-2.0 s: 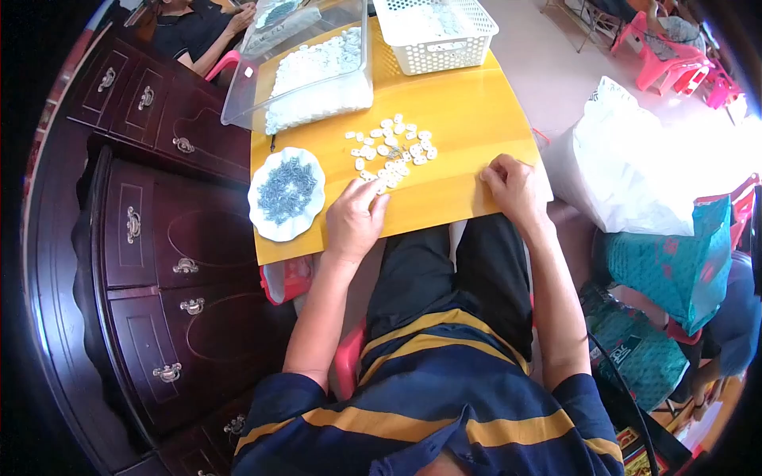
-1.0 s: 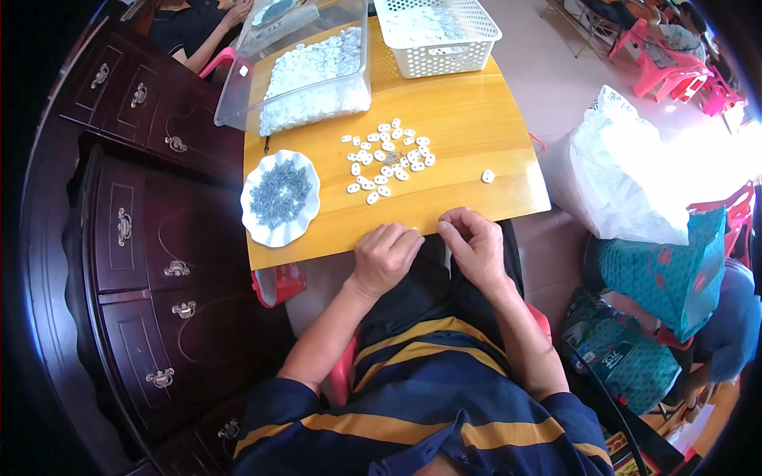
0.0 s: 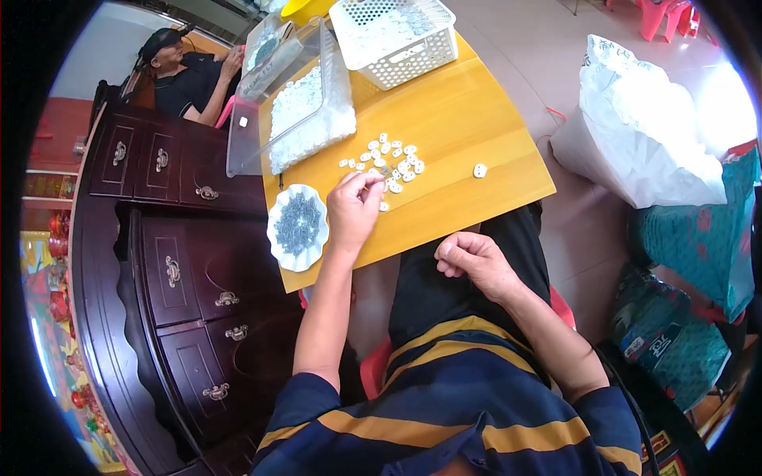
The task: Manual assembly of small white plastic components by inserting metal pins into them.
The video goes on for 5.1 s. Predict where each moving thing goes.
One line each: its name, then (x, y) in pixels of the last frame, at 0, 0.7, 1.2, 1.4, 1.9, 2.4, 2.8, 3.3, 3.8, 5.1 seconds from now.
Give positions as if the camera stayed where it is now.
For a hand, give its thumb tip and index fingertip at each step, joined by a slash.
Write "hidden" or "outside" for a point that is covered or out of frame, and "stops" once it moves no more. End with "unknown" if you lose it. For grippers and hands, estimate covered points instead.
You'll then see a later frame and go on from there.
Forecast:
left hand: (380, 185)/(380, 181) (385, 174)/(383, 172) (377, 172)/(374, 171) (386, 182)/(382, 180) (435, 247)/(432, 245) (443, 246)/(447, 240) (435, 237)/(436, 238) stops
right hand: (444, 246)/(439, 258) (448, 235)/(445, 243) (449, 235)/(444, 244) (450, 235)/(444, 243) (445, 245)/(439, 255) (453, 243)/(448, 254) (450, 237)/(441, 240) stops

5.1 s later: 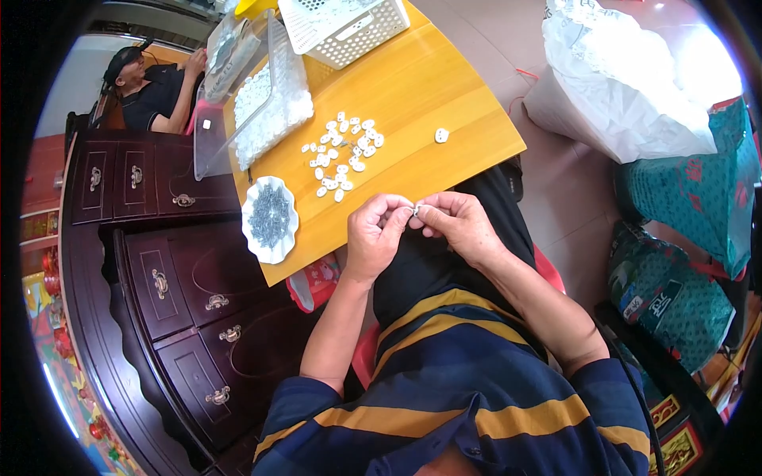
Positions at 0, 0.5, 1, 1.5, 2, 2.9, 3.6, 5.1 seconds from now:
white oval plastic piece: hidden hidden hidden hidden hidden (392, 211) (397, 211) (379, 179)
left hand: (408, 208)/(409, 210) (407, 202)/(408, 200) (404, 202)/(406, 197) (352, 200)/(350, 188) (340, 195)/(336, 194) (395, 217)/(392, 201) (398, 219)/(396, 200) (413, 212)/(413, 204)

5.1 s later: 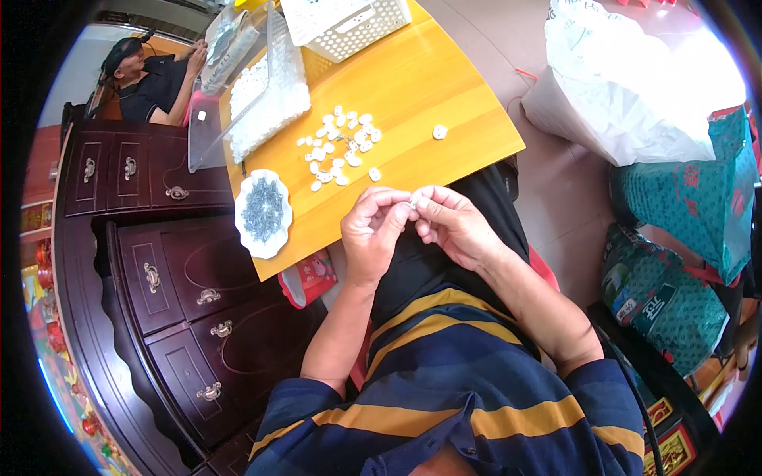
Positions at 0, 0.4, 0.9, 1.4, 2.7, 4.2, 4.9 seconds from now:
white oval plastic piece: (413, 203) (432, 186) (431, 186) (426, 187) (407, 213) (409, 211) (443, 167)
left hand: (408, 209)/(408, 201) (433, 222)/(434, 212) (443, 219)/(447, 210) (420, 224)/(420, 215) (397, 213)/(389, 191) (399, 210)/(394, 186) (376, 201)/(374, 183)
right hand: (422, 202)/(414, 204) (442, 184)/(432, 188) (440, 183)/(428, 188) (433, 185)/(423, 189) (409, 212)/(412, 210) (413, 211)/(416, 210) (449, 165)/(440, 168)

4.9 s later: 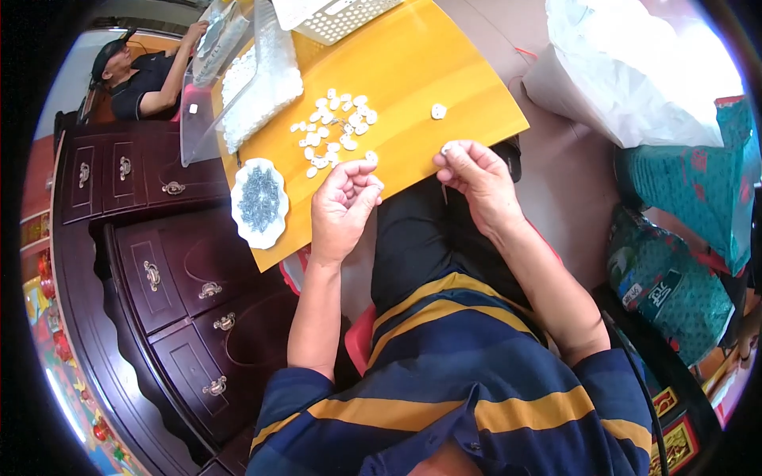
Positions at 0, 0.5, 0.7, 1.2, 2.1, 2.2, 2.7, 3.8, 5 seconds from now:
white oval plastic piece: (446, 149) (450, 154) (448, 156) (445, 159) (427, 173) (425, 174) (423, 179) (410, 194) (411, 192)
small metal pin: hidden hidden hidden hidden hidden hidden (390, 180) hidden (407, 192)
left hand: (377, 186)/(374, 167) (316, 164)/(316, 159) (314, 159)/(316, 152) (327, 147)/(328, 140) (361, 167)/(358, 162) (368, 171)/(364, 164) (381, 184)/(382, 175) unknown
right hand: (452, 147)/(443, 150) (455, 152)/(449, 156) (454, 154)/(447, 158) (451, 154)/(442, 159) (432, 171)/(424, 176) (431, 173)/(423, 177) (427, 177)/(420, 180) (415, 194)/(411, 193) (414, 190)/(411, 195)

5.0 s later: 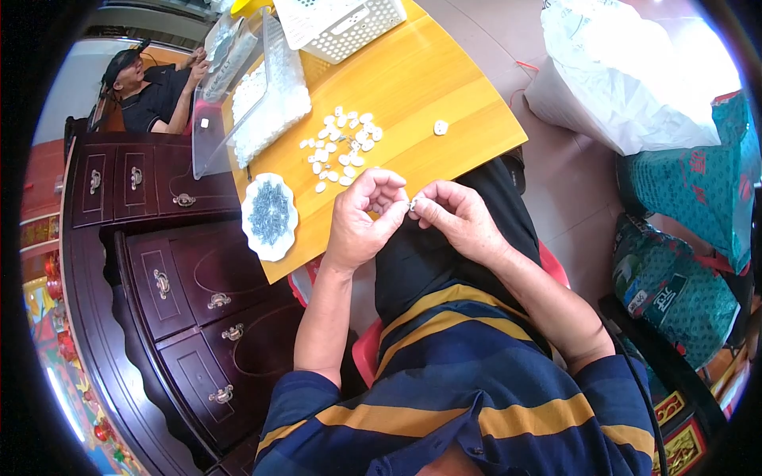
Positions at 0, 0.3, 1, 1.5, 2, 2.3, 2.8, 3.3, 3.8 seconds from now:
white oval plastic piece: (413, 205) (415, 207) (417, 202) (425, 187) (426, 184) (427, 186) (425, 187) (426, 186) (423, 191)
white oval plastic piece: hidden hidden hidden hidden (366, 168) (361, 169) (375, 175) (386, 176) (396, 177)
small metal pin: (410, 205) (411, 206) (412, 202) (420, 185) (422, 183) (423, 183) (420, 184) (422, 183) (418, 189)
left hand: (402, 202)/(398, 185) (406, 205)/(404, 191) (403, 204)/(402, 181) (359, 172)/(356, 160) (362, 172)/(356, 170) (359, 175)/(354, 174) (374, 174)/(370, 172) (377, 172)/(375, 158) (394, 185)/(393, 165)
right hand: (416, 203)/(414, 208) (418, 206)/(418, 208) (421, 203)/(420, 206) (427, 186)/(421, 192) stops

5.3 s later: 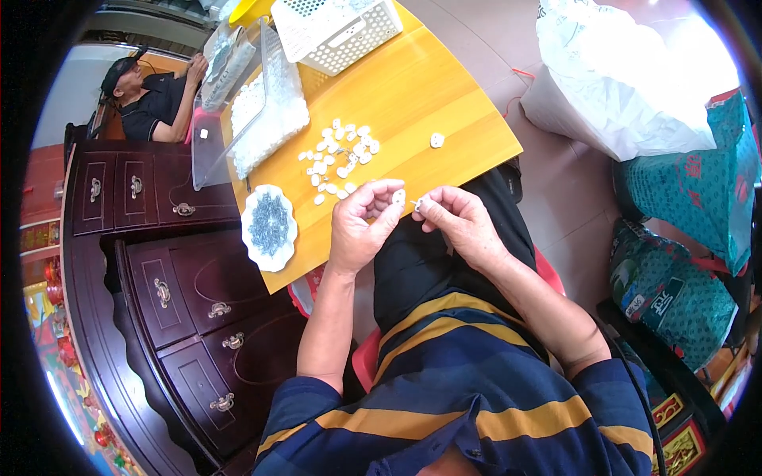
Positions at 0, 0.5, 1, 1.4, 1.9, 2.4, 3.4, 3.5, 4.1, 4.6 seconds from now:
white oval plastic piece: (399, 196) (405, 204) (406, 204) (408, 202) (412, 205) (412, 206) (422, 207) (422, 207) (426, 205) hidden
left hand: (400, 206)/(398, 184) (406, 213)/(408, 192) (406, 213)/(409, 194) (405, 210)/(410, 194) (412, 212)/(417, 196) (412, 210)/(416, 196) (431, 210)/(429, 191) (431, 209)/(429, 192) (436, 208)/(433, 194) (432, 212)/(430, 197)
right hand: (424, 202)/(416, 208) (420, 207)/(415, 212) (419, 207)/(415, 214) (421, 206)/(417, 214) (422, 207)/(416, 214) (420, 208)/(410, 213) (431, 197)/(421, 211) (431, 197)/(422, 211) (437, 195)/(427, 212) (437, 201)/(425, 213)

